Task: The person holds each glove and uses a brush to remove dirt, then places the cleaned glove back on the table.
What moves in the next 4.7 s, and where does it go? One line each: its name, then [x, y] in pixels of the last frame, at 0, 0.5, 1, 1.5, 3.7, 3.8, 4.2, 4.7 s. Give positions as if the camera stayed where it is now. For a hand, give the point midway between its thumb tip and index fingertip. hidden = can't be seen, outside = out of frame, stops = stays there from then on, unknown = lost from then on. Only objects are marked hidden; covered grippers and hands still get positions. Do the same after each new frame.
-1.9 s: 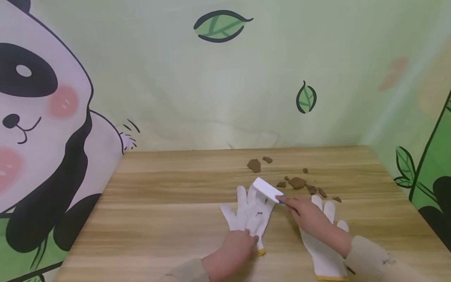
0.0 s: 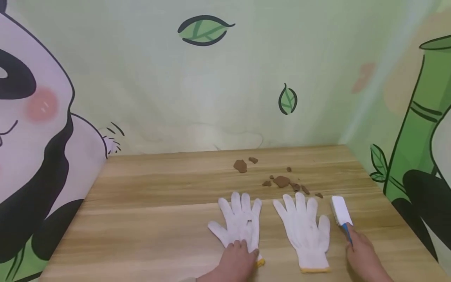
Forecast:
white brush with blue handle: [343, 219] [347, 221] [347, 221] [347, 221] [345, 208] [344, 205] [334, 197] [286, 191]
white glove with yellow cuff: [240, 227] [241, 227] [241, 228] [232, 227] [223, 175] [223, 179] [223, 200] [220, 214]
white glove with yellow cuff: [305, 231] [305, 231] [296, 229] [279, 226] [283, 223] stops
large brown dirt clump: hidden hidden hidden hidden [230, 167] [227, 172] [219, 197] [217, 208]
oblong brown dirt clump: hidden hidden hidden hidden [230, 183] [232, 185] [231, 208] [230, 219]
small brown dirt clump: hidden hidden hidden hidden [247, 182] [248, 175] [236, 183] [232, 190]
left hand: [250, 250] [250, 249] [245, 244] [237, 242] [205, 177] [206, 185] [208, 212] [207, 223]
right hand: [337, 223] [310, 223] [291, 231] [275, 227] [339, 211] [338, 209] [330, 200] [285, 192]

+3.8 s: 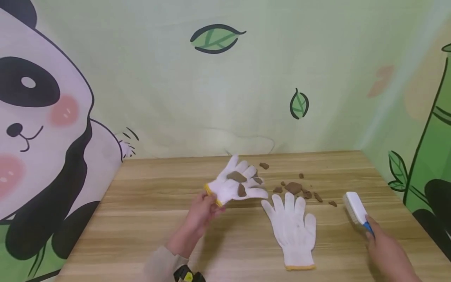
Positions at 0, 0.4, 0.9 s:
white brush with blue handle: [359, 215] [348, 205] [298, 198]
white glove with yellow cuff: [233, 184] [233, 205] [230, 219]
large brown dirt clump: [237, 177] [229, 202] [227, 212]
oblong brown dirt clump: [242, 190] [240, 214] [240, 224]
small brown dirt clump: [258, 180] [246, 188] [242, 195]
left hand: [216, 190] [218, 216] [216, 227]
right hand: [353, 218] [345, 209] [297, 199]

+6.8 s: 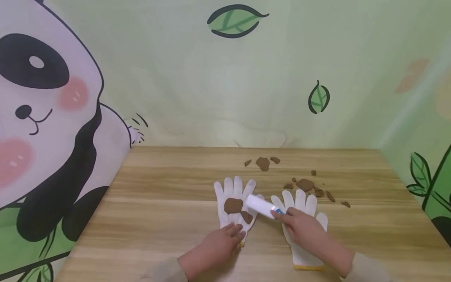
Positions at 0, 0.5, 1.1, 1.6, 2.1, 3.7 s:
white brush with blue handle: hidden hidden [262, 223] [269, 215] [260, 220] [283, 180]

